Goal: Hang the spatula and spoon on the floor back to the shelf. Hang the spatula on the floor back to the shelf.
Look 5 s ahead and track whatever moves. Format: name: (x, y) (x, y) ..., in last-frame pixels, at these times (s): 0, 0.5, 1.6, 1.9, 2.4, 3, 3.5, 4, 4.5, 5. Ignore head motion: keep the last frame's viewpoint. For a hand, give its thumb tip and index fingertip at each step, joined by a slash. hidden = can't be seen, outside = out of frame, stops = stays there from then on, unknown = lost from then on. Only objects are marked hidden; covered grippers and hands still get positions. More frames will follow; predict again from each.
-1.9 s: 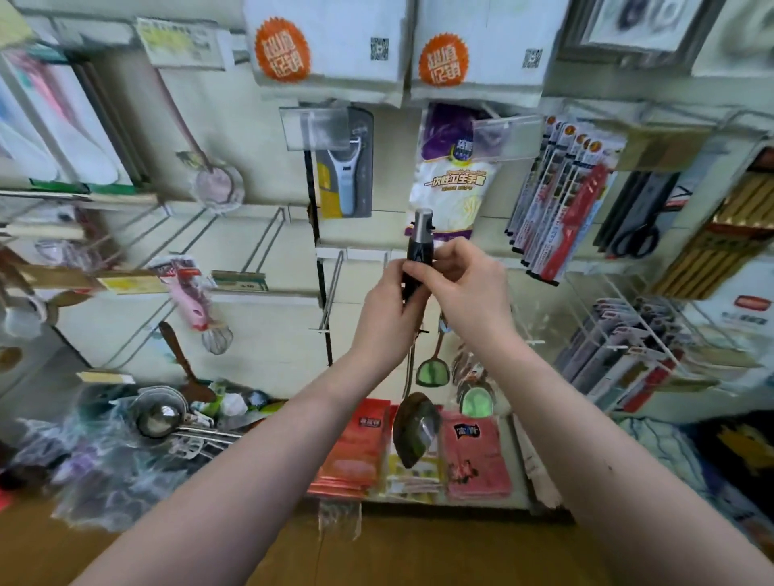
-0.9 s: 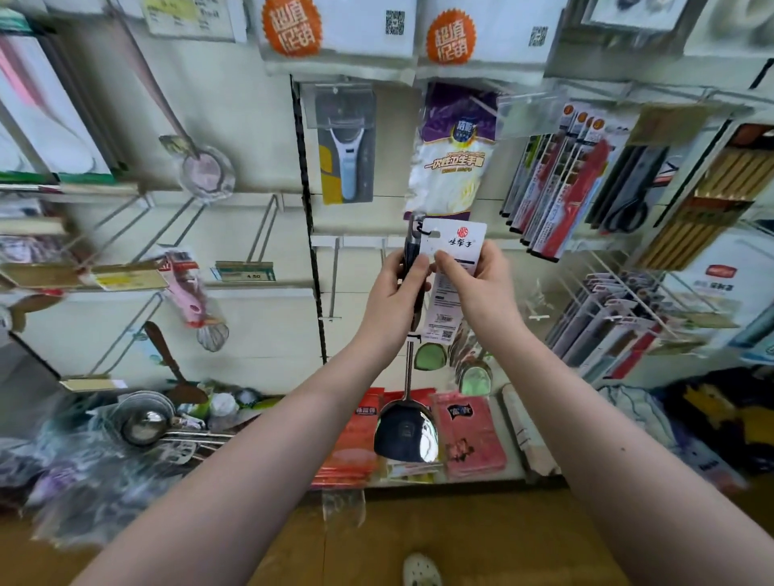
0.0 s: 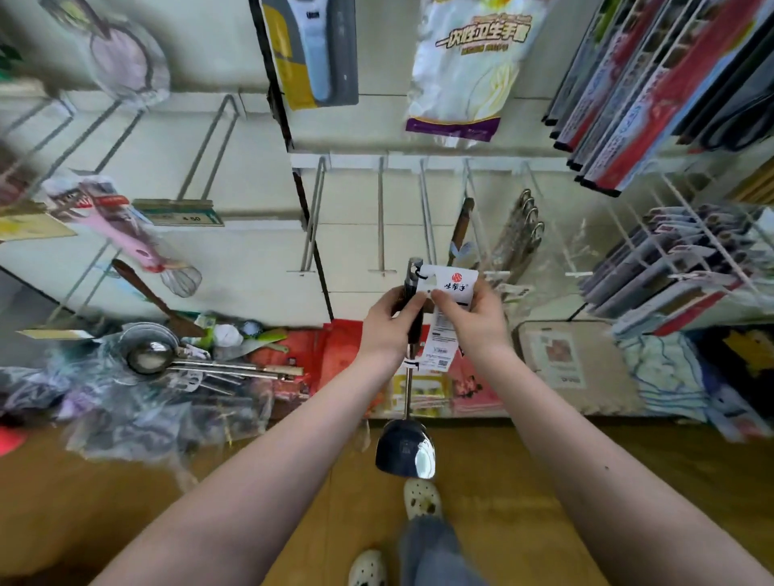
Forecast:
black-handled steel spatula: (410, 366) (412, 379) (412, 369) (411, 359) (413, 294) (415, 262) (411, 266) (411, 266) hidden hidden
left hand: (420, 291)/(424, 296) (430, 304)/(435, 308) (434, 285)/(436, 294) (430, 282)/(437, 286) (427, 246)/(428, 230) (424, 219)/(424, 212) (398, 289)/(395, 282) (107, 458)/(110, 444) outside outside
right hand: (435, 290)/(443, 281) (443, 304)/(450, 295) (442, 287)/(448, 285) (440, 281)/(445, 278) (437, 256)/(446, 251) (435, 260)/(442, 245) (407, 294)/(407, 283) (118, 443)/(116, 423) outside outside

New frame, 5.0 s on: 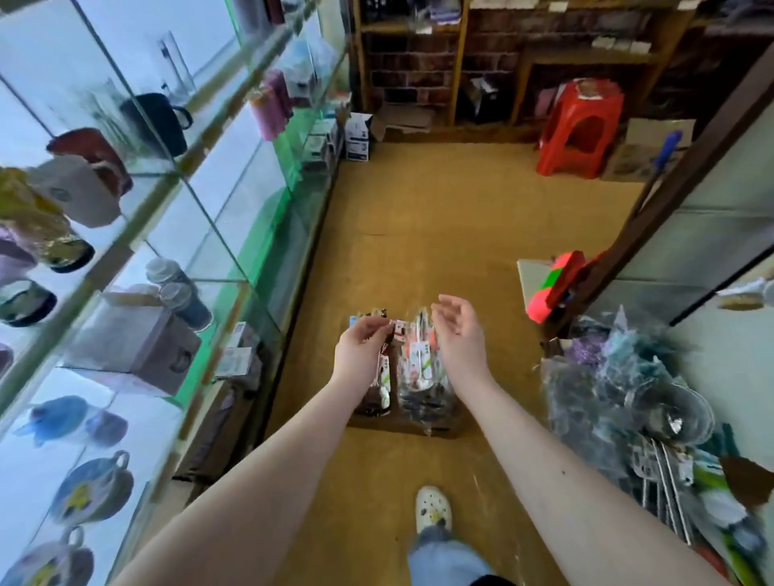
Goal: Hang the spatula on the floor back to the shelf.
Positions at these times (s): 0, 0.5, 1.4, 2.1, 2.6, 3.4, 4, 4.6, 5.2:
black-handled spatula with red tag: (377, 354) (377, 354) (377, 354) (377, 362) (382, 359) (388, 355) (394, 349) (435, 281) (551, 220)
all-steel serving spoon with card: hidden (368, 366) (368, 366) (366, 367) (369, 370) (371, 371) (370, 366) (400, 283) (521, 186)
left hand: (387, 327)/(393, 323) (349, 286)/(353, 283) (330, 307)/(332, 305) (370, 338)/(369, 339) (369, 350)/(369, 347) (382, 348)/(376, 353) (384, 335)/(374, 344) (411, 264)/(416, 265) (568, 128)/(554, 162)
right hand: (435, 306)/(437, 295) (401, 273)/(399, 272) (374, 324)/(375, 324) (374, 350)/(380, 355) (382, 352)/(386, 351) (392, 344)/(389, 346) (396, 337)/(393, 338) (437, 262)/(436, 268) (562, 199)/(549, 206)

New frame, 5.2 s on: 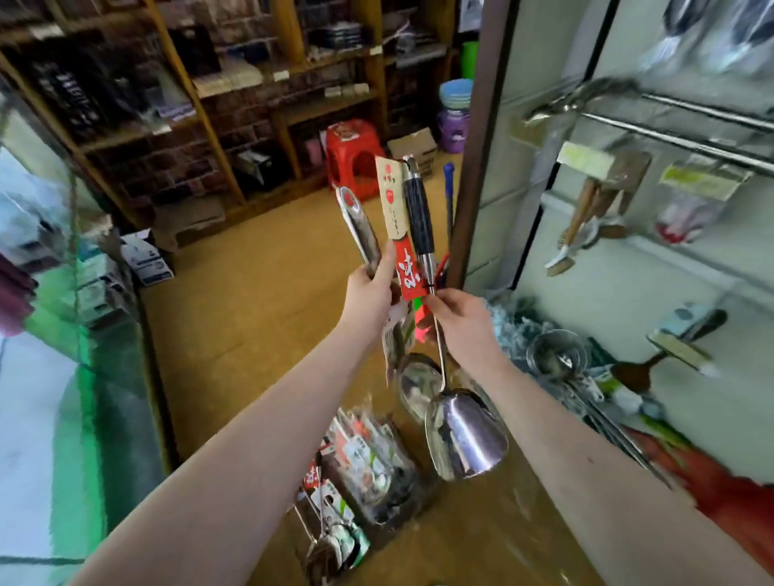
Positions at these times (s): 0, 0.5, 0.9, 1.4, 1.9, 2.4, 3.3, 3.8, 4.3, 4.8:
black-handled spatula with red tag: (437, 324) (558, 364) (747, 567) hidden hidden hidden hidden hidden outside outside
all-steel serving spoon with card: (393, 312) (505, 318) (649, 442) outside hidden hidden hidden outside outside outside
left hand: (402, 240)/(406, 271) (552, 277)/(535, 272) outside unknown
right hand: (430, 295)/(421, 305) (558, 325)/(544, 331) (748, 494)/(720, 486) outside unknown

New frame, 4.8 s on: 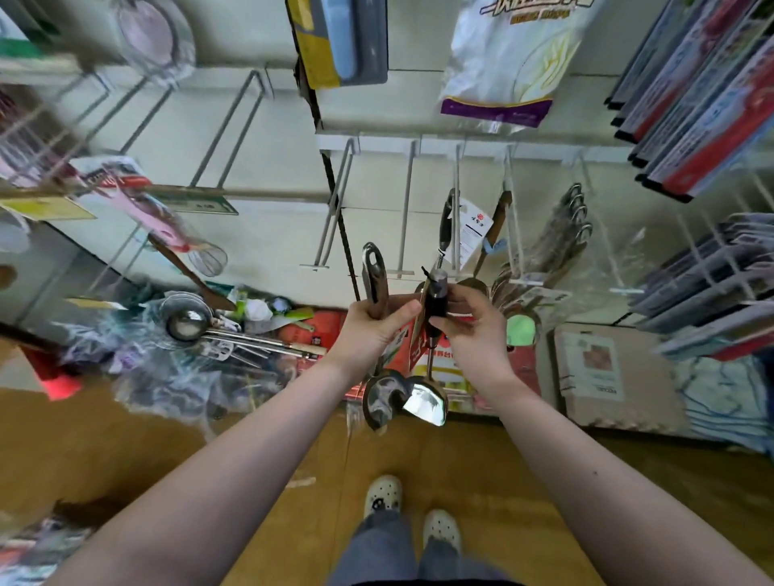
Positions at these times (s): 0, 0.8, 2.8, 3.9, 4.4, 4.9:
black-handled spatula with red tag: (431, 350) (455, 339) (446, 273) (438, 276) stops
all-steel serving spoon with card: (380, 338) (402, 337) (418, 313) (450, 340) (506, 337) (523, 354)
left hand: (427, 300)/(427, 300) (439, 293)/(437, 287) (441, 284)/(432, 241) (510, 333)/(519, 339) (587, 346)/(602, 355) (592, 358)/(589, 333)
right hand: (436, 317)/(436, 289) (456, 307)/(449, 287) (460, 255)/(465, 236) (534, 303)/(520, 298) (596, 303)/(598, 301) (606, 316)/(600, 309)

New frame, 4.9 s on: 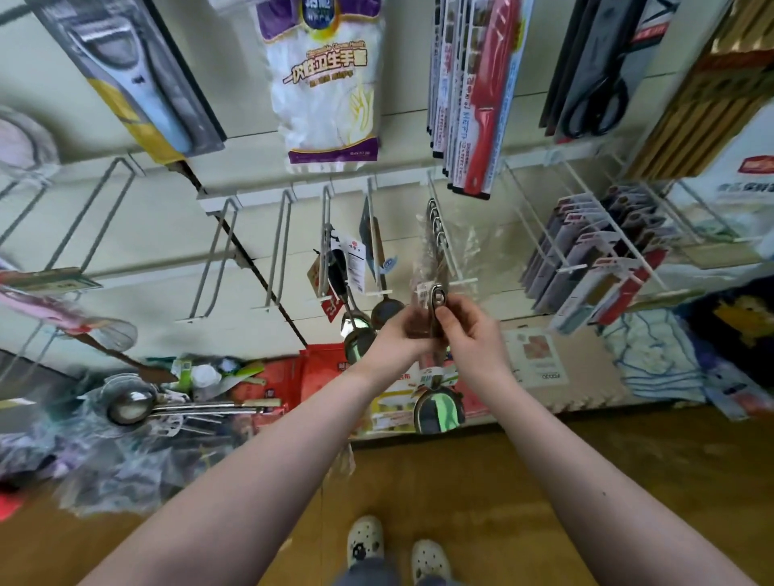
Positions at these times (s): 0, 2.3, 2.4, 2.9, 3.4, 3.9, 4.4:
all-steel serving spoon with card: (437, 359) (442, 307) (443, 298) (443, 298) (443, 298) hidden hidden
left hand: (442, 346)/(440, 325) (435, 298)/(424, 295) (431, 299)/(424, 294) (355, 341)/(356, 327) outside outside outside
right hand: (438, 307)/(430, 302) (445, 264)/(447, 255) (449, 267)/(452, 257) (384, 314)/(387, 314) outside unknown

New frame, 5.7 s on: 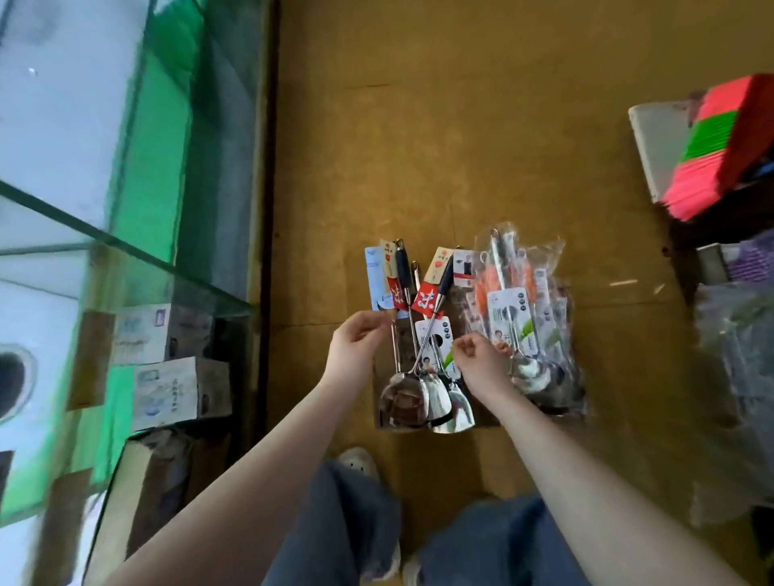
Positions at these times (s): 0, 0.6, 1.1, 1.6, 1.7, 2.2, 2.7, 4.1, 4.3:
black-handled spatula with red tag: (427, 338) (431, 331) (421, 328) (395, 322) (389, 327) (393, 334) (397, 343) hidden hidden
all-steel spatula with card: (437, 354) (437, 354) (437, 354) (437, 354) (437, 354) (437, 354) (463, 350) hidden hidden
left hand: (386, 325)/(395, 318) (408, 286)/(414, 282) (415, 338)/(406, 322) (397, 317)/(400, 322) (394, 317)/(397, 323) (396, 326)/(398, 334) (399, 330)/(402, 339) unknown
right hand: (451, 344)/(450, 345) (427, 300)/(449, 296) (420, 291)/(442, 279) (402, 290)/(403, 286) (420, 295)/(420, 292) (423, 330)/(435, 319) (451, 326)/(462, 304) unknown

